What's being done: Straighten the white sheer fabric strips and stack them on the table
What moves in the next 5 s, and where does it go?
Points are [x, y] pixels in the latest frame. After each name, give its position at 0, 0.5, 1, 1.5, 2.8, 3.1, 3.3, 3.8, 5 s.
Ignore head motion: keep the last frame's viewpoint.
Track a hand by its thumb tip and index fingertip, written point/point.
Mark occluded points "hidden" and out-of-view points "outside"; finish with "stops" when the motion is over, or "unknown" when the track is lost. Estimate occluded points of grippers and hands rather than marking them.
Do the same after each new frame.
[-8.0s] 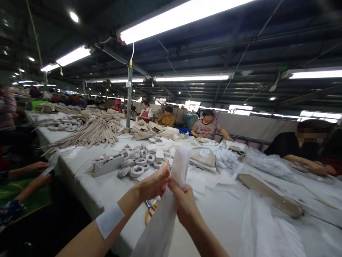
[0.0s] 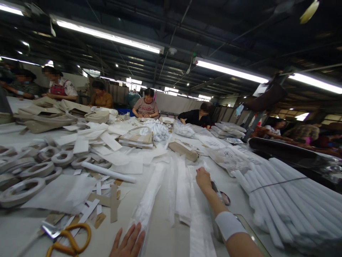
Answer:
white sheer fabric strip: [199, 203] [173, 164] [160, 219] [161, 212] outside outside [153, 237] [159, 235] [156, 232]
right hand: [199, 171]/[199, 170] [181, 152]/[181, 146] [163, 231]/[160, 216] [155, 221]/[155, 215] unknown

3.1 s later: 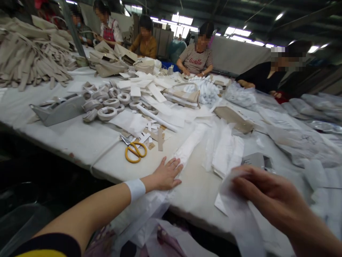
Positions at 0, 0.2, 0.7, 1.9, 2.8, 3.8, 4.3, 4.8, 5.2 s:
bundle of white sheer fabric strips: [174, 166] [174, 166] [174, 166] [174, 166] [174, 166] [159, 180] [161, 175] stops
white sheer fabric strip: [243, 218] [199, 174] [195, 176] [190, 174] [171, 195] stops
left hand: [181, 181]/[183, 165] [181, 180]/[182, 164] [181, 181]/[191, 171] [180, 180]/[188, 168] [182, 181]/[183, 162] [131, 224]/[139, 216] [142, 190]/[145, 201] [153, 202]/[155, 206] [141, 180]/[135, 196]
right hand: [235, 182]/[228, 188] [204, 154]/[204, 156] [204, 145]/[203, 148] [211, 130]/[211, 132] [178, 162]/[176, 152] [169, 165]/[169, 156] [169, 166]/[170, 157] stops

